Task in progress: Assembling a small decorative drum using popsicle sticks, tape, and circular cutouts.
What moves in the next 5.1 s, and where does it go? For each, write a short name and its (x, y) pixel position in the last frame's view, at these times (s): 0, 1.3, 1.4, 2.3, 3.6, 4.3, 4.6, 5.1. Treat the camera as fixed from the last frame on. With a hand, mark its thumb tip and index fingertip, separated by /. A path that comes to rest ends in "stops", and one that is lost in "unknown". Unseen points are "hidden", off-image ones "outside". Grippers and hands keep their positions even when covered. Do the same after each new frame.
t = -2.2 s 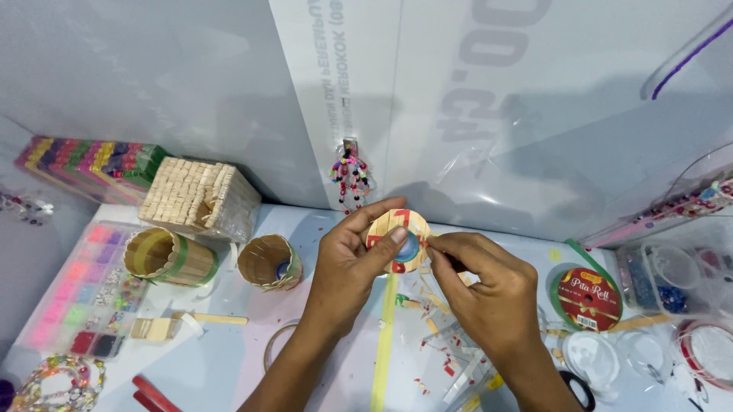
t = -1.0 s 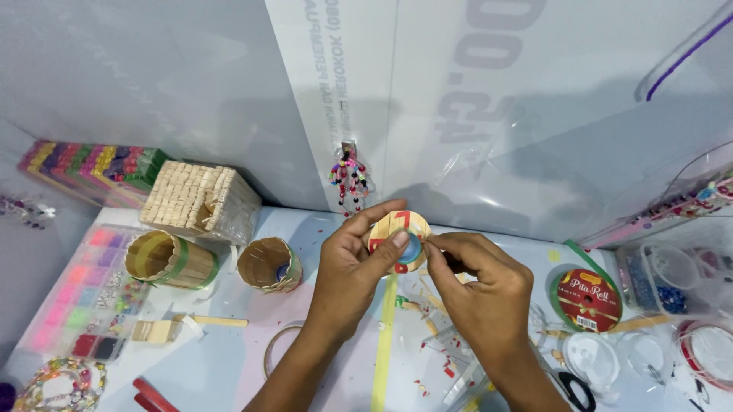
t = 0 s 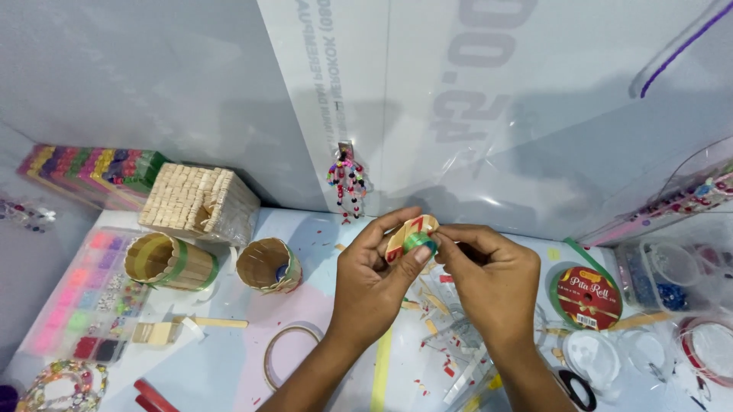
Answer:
round wooden disc with blue cap: (412, 238) (408, 239) (408, 239) (413, 233) (401, 239) (394, 239) (390, 233) (388, 255)
left hand: (427, 250)/(419, 211) (406, 236)/(406, 200) (405, 236)/(405, 201) (385, 230)/(389, 202) (375, 232)/(381, 203) (371, 227)/(370, 192) (355, 208)/(360, 183) (376, 238)/(375, 215)
right hand: (436, 236)/(436, 228) (448, 229)/(445, 223) (451, 231)/(446, 222) (447, 234)/(442, 231) (423, 250)/(417, 250) (411, 255)/(407, 254) (404, 252)/(401, 256) (423, 264)/(406, 238)

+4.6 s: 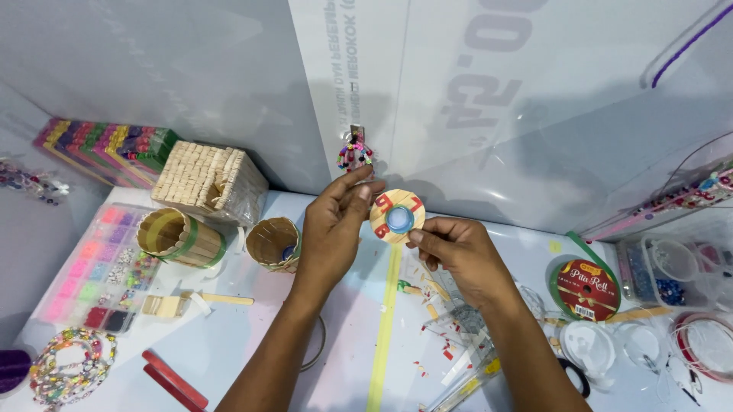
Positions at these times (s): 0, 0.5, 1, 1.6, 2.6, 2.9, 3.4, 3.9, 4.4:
round wooden disc with blue cap: (397, 216) (395, 238) (389, 247) (389, 224) (385, 229) (382, 231) (379, 229) (391, 241) (369, 235)
popsicle stick cup with ribbon bands: (275, 245) (275, 245) (275, 245) (274, 242) (317, 227) (324, 232) (320, 229) (344, 253) (316, 220)
left hand: (366, 189)/(371, 165) (385, 220)/(383, 199) (340, 209)/(352, 196) (306, 262)/(257, 228) (351, 243)/(335, 225) (355, 244)/(334, 223) (363, 247)/(330, 218) (373, 279)/(349, 211) (328, 219)/(330, 221)
right hand: (411, 235)/(407, 239) (429, 247)/(413, 222) (407, 246)/(399, 236) (401, 235)/(405, 228) (394, 236)/(405, 239) (382, 249)/(397, 249) (383, 253)/(389, 228) (406, 224)/(389, 229) (377, 266)/(391, 207)

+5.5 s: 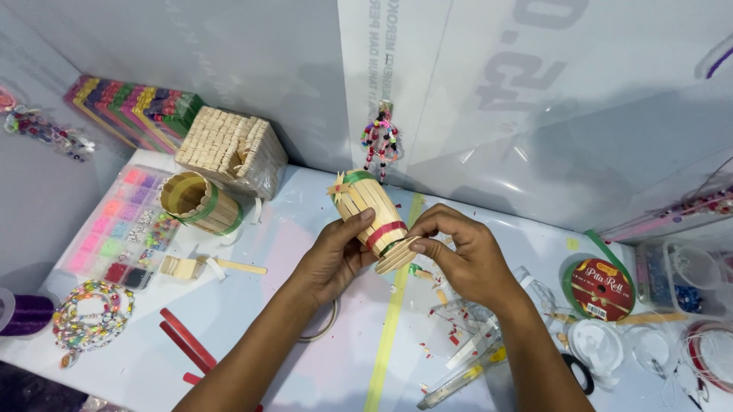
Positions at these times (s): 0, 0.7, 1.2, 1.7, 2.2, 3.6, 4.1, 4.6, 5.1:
round wooden disc with blue cap: (397, 254) (390, 239) (380, 250) (384, 235) (387, 221) (394, 225) (384, 237) (380, 231) (383, 227)
popsicle stick cup with ribbon bands: (368, 212) (353, 200) (352, 201) (339, 207) (351, 229) (346, 211) (345, 200) (336, 195) (332, 191)
left hand: (378, 205)/(386, 218) (397, 220)/(360, 199) (391, 215)/(364, 206) (389, 226)/(348, 203) (393, 234)/(346, 206) (392, 243)/(367, 202) (388, 241)/(360, 197) (359, 198)/(341, 184) (358, 196)/(338, 179)
right hand: (412, 241)/(407, 239) (426, 242)/(424, 216) (404, 241)/(399, 247) (404, 249)/(396, 241) (388, 247)/(385, 261) (396, 243)/(392, 257) (390, 243)/(391, 262) (371, 257)/(384, 243) (364, 255)/(388, 236)

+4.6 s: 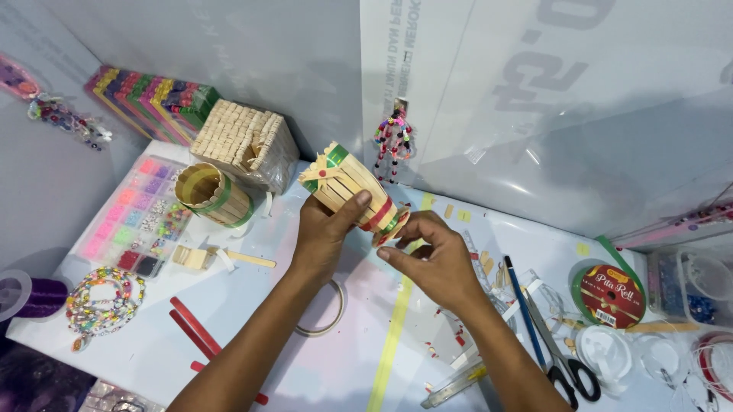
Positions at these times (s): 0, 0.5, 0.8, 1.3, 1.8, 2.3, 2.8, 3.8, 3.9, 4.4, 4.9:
popsicle stick cup with ribbon bands: (349, 190) (346, 186) (344, 186) (346, 183) (347, 182) (345, 182) (391, 189) (432, 206) (434, 205) (446, 197) (448, 196)
left hand: (373, 193)/(354, 179) (372, 191)/(352, 175) (377, 193)/(354, 175) (387, 205)/(358, 174) (385, 199)/(359, 178) (392, 211)/(366, 179) (417, 233)/(383, 188) (376, 231)/(379, 231) (377, 232)/(381, 232) (372, 214)/(374, 197) (401, 261)/(391, 195)
right hand: (382, 253)/(395, 240) (376, 250)/(400, 232) (378, 249)/(398, 228) (378, 248)/(398, 219) (378, 248)/(399, 221) (403, 229)/(400, 216) (391, 248)/(394, 207) (395, 257)/(404, 215) (395, 252)/(405, 213) (410, 229)/(420, 200) (418, 225)/(426, 189)

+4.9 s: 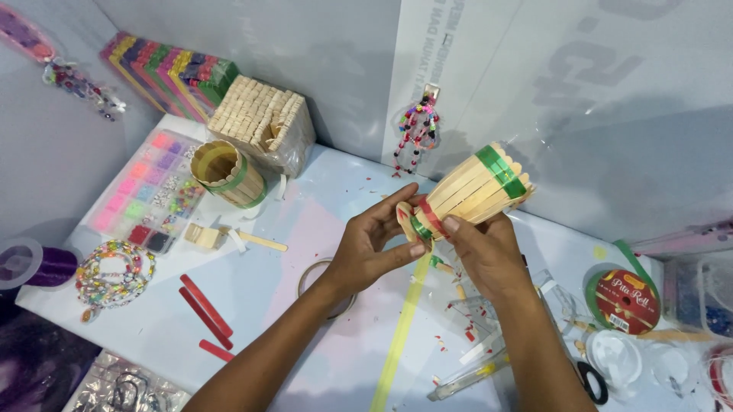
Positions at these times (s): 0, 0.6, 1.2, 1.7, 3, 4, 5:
round wooden disc with blue cap: (410, 228) (408, 224) (409, 225) (406, 224) (399, 224) (395, 211) (388, 213)
popsicle stick cup with ribbon bands: (474, 191) (476, 192) (469, 191) (467, 195) (459, 207) (443, 224) (423, 240)
left hand: (424, 254)/(416, 187) (424, 254)/(411, 184) (425, 254)/(410, 183) (421, 252)/(408, 183) (390, 214)/(409, 187) (414, 222)/(419, 212) (380, 200)/(404, 214)
right hand: (441, 219)/(449, 182) (438, 224)/(451, 187) (435, 219)/(441, 185) (433, 236)/(438, 200) (424, 249)/(427, 212) (403, 244)/(421, 194) (410, 258)/(417, 204)

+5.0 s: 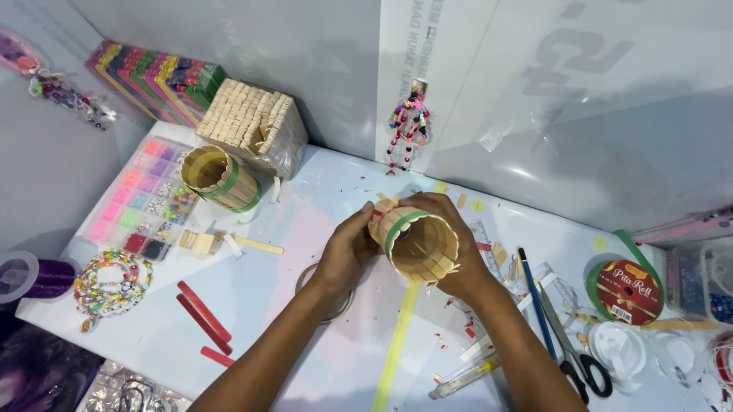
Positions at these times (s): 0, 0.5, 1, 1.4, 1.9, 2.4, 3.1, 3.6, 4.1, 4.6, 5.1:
round wooden disc with blue cap: (379, 213) (384, 207) (372, 216) (382, 204) (398, 208) (406, 215) (414, 210) (411, 214) (410, 214) (410, 217) (418, 215)
popsicle stick cup with ribbon bands: (415, 239) (421, 236) (419, 213) (436, 225) (460, 239) (474, 245) (486, 242) (483, 244) (480, 244) (479, 245) (491, 242)
left hand: (370, 200)/(397, 212) (381, 204)/(398, 221) (371, 207)/(386, 214) (389, 221)/(389, 187) (402, 232)/(406, 188) (409, 246)/(405, 202) (418, 249)/(407, 194) (408, 243)/(410, 199) (406, 244)/(408, 204) (405, 246)/(408, 206) (427, 265)/(409, 199)
right hand: (402, 258)/(408, 202) (417, 241)/(417, 186) (408, 265)/(444, 169) (442, 274)/(456, 199) (445, 274)/(483, 217) (469, 260)/(503, 222) (482, 259)/(515, 220) (477, 261)/(511, 222) (473, 260)/(508, 222) (471, 263)/(509, 221) (491, 259)/(517, 216)

